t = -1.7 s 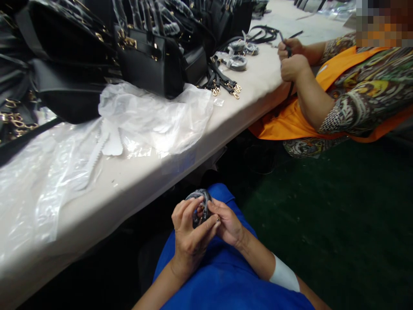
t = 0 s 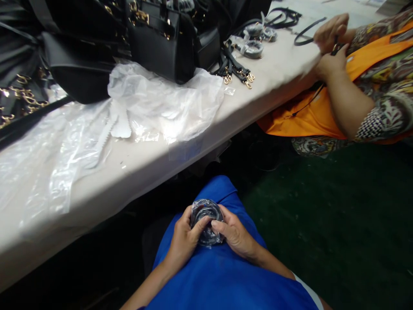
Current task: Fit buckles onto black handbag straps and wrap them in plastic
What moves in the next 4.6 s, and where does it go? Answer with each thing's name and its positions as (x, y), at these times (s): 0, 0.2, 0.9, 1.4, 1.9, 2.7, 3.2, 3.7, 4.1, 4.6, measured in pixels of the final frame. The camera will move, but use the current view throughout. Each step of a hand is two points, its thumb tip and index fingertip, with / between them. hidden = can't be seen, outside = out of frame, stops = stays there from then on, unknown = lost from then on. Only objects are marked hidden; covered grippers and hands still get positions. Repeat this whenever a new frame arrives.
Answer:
coiled black strap wrapped in plastic: (206, 221) (207, 222) (201, 210) (199, 209) (195, 206) (201, 194) (198, 172) (189, 181) (189, 199) (194, 194)
left hand: (208, 215)/(205, 207) (209, 221)/(207, 208) (197, 203)/(197, 194) (194, 199)/(198, 196) (190, 196)/(191, 190) (185, 195)/(186, 187) (189, 180)/(191, 176) (175, 182)/(179, 180) (184, 200)/(187, 198) (187, 190)/(190, 178)
right hand: (213, 221)/(207, 208) (214, 222)/(207, 210) (208, 213)/(202, 197) (209, 211)/(201, 202) (201, 216)/(197, 202) (207, 200)/(204, 193) (201, 181)/(199, 172) (188, 188)/(192, 171) (186, 205)/(175, 182) (192, 189)/(192, 175)

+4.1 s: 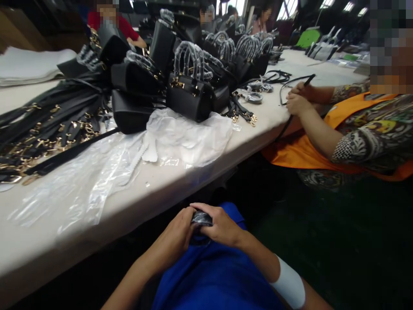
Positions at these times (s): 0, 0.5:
left hand: (197, 222)/(199, 222) (201, 212)/(203, 202)
right hand: (199, 229)/(190, 204) (207, 212)/(206, 199)

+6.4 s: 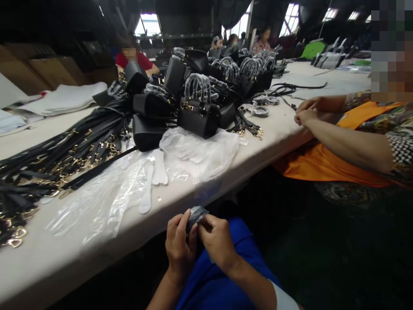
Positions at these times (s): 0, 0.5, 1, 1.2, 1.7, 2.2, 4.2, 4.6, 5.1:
coiled black strap wrapped in plastic: (196, 219) (198, 221) (204, 228) (205, 225) (208, 222) (209, 221) (210, 246) (218, 262) (216, 280)
white serrated plastic tie: (191, 223) (205, 259) (194, 218) (215, 242) (217, 248) (222, 245) (209, 252) (222, 257) (217, 271)
left hand: (192, 224)/(188, 211) (196, 231)/(193, 218) (202, 240)/(204, 225) (194, 240)/(196, 224) (193, 231)/(189, 219) (201, 226)/(201, 210) (209, 256)/(210, 244) (217, 266)/(216, 264) (219, 279)/(217, 276)
right hand: (194, 222)/(195, 230) (197, 226)/(198, 236) (200, 230)/(198, 225) (207, 239)/(206, 241) (206, 228)/(199, 229) (209, 226)/(204, 227) (211, 261)/(212, 262) (224, 267)/(225, 275) (216, 267)/(219, 271)

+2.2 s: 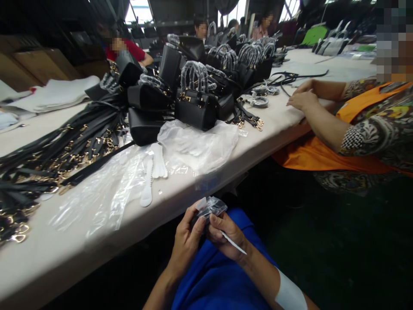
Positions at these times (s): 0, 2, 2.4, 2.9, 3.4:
coiled black strap wrapped in plastic: (210, 212) (211, 235) (220, 250) (219, 267) (216, 275)
white serrated plastic tie: (223, 234) (211, 241) (224, 246) (219, 259) (219, 266)
left hand: (202, 217)/(202, 201) (211, 244)/(212, 234) (219, 254)/(218, 252) (221, 266)/(219, 263) (214, 256)/(217, 254)
right hand: (210, 216)/(205, 218) (213, 249)/(214, 250) (226, 255)/(227, 262) (218, 255)/(221, 259) (216, 255)/(218, 261)

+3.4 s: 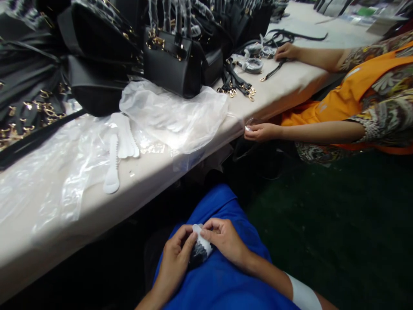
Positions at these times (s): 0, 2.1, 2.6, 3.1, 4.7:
coiled black strap wrapped in plastic: (199, 248) hidden hidden (182, 254) (173, 211)
white serrated plastic tie: (203, 239) hidden hidden (186, 240) (184, 224)
right hand: (199, 231)/(202, 234) (319, 55)/(305, 77) (319, 52)/(323, 60) (185, 257)/(187, 258) (184, 213)/(176, 210)

